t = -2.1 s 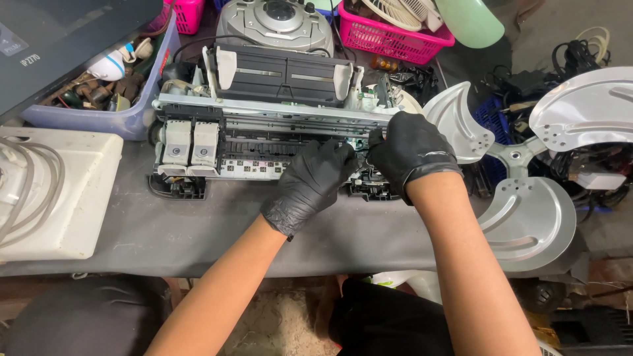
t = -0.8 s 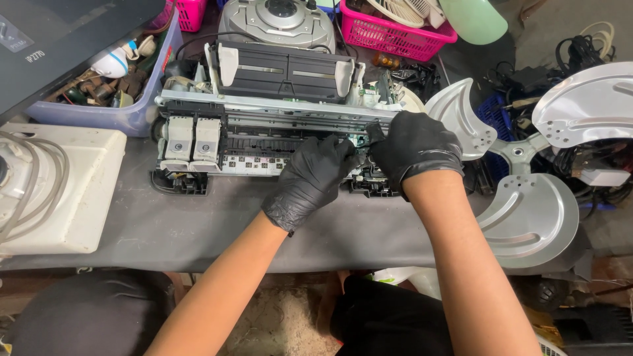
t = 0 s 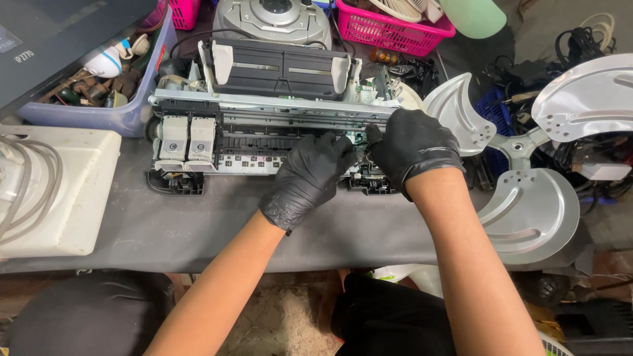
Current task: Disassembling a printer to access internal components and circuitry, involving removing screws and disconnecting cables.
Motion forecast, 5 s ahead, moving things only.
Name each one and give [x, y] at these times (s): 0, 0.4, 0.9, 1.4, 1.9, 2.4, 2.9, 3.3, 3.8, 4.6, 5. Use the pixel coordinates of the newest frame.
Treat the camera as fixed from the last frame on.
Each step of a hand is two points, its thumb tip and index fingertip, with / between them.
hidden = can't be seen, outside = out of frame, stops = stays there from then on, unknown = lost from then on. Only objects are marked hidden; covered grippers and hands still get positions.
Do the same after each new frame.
right hand: [366, 135]/[392, 142] [369, 149]/[382, 146] [365, 141]/[377, 143] [360, 135]/[382, 142] [352, 144]/[371, 143] [358, 144]/[363, 141] [369, 143]/[379, 140] [360, 137]/[382, 143] [363, 149]/[373, 135] [360, 142]/[372, 143] [370, 143]/[372, 142]

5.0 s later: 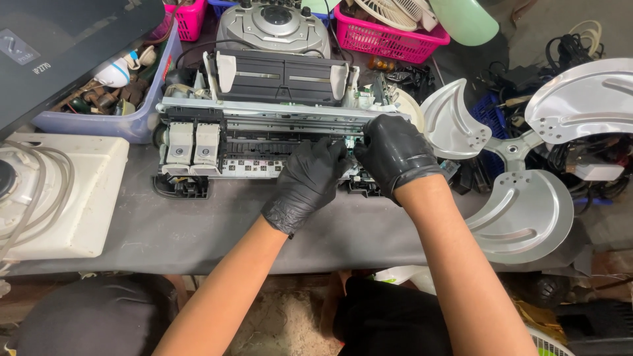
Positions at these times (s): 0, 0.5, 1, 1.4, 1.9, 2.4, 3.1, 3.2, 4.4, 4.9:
right hand: [370, 146]/[372, 145] [357, 141]/[370, 146] [359, 138]/[376, 145] [365, 150]/[362, 139] [363, 145]/[365, 139] [363, 141]/[366, 141] [365, 151]/[363, 142] [367, 153]/[364, 143] [365, 140]/[371, 145] [364, 148]/[372, 135]

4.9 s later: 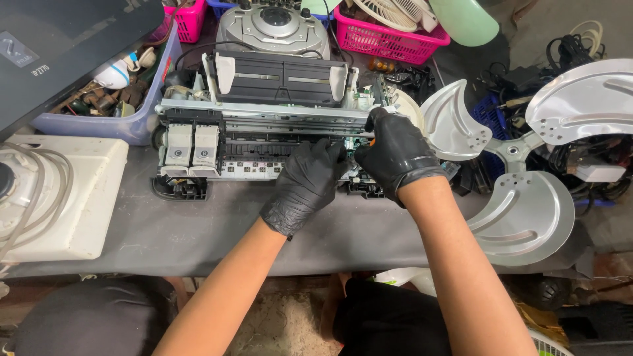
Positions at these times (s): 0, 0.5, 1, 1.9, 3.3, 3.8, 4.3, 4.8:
left hand: [340, 176]/[337, 171] [347, 177]/[346, 161] [342, 177]/[340, 165] [337, 176]/[336, 163] [335, 176]/[333, 171] [339, 178]/[337, 170] stops

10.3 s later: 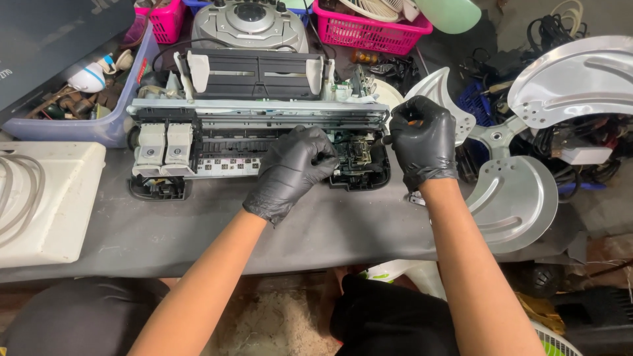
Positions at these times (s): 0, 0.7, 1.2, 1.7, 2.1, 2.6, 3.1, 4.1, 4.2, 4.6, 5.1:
orange and black screwdriver: [408, 127] [429, 145] [411, 167] [396, 186] stops
left hand: [339, 166]/[334, 159] [348, 159]/[342, 157] [366, 159]/[360, 157] [384, 146]/[386, 142] [394, 144]/[396, 143] [420, 152]/[424, 158] [405, 134]/[406, 138] [346, 140]/[341, 145] [336, 140]/[331, 143] [265, 122]/[266, 124] [125, 84]/[120, 78]
right hand: [395, 117]/[390, 113] [417, 135]/[417, 130] [394, 163]/[391, 156] [401, 158]/[401, 151] [395, 153]/[399, 145] [422, 152]/[428, 146] [411, 162]/[414, 157] [389, 152]/[396, 151] [382, 145]/[388, 146] [300, 138]/[302, 133] [187, 158]/[168, 114]

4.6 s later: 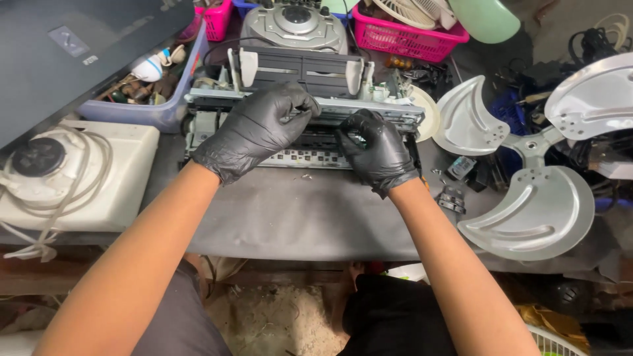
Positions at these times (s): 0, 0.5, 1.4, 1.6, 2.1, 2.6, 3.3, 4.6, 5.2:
print carriage with two grey ink cartridges: [210, 129] [222, 133] [236, 139] [259, 139] [300, 141] [285, 144] [298, 137] [302, 139] [292, 139]
left hand: [310, 114]/[311, 117] [190, 73]/[183, 68] [206, 88]/[202, 67] [179, 82]/[197, 70] [224, 88]/[210, 76] [222, 140]/[222, 129] [194, 134]/[204, 133] [218, 91]/[228, 76] [220, 75]/[221, 95]
right hand: [336, 134]/[338, 129] [234, 145]/[222, 103] [217, 162]/[206, 123] [242, 160]/[234, 128] [284, 163]/[274, 130] [262, 164]/[261, 143] [244, 167]/[243, 147] [322, 145]/[294, 101] [301, 149]/[285, 120]

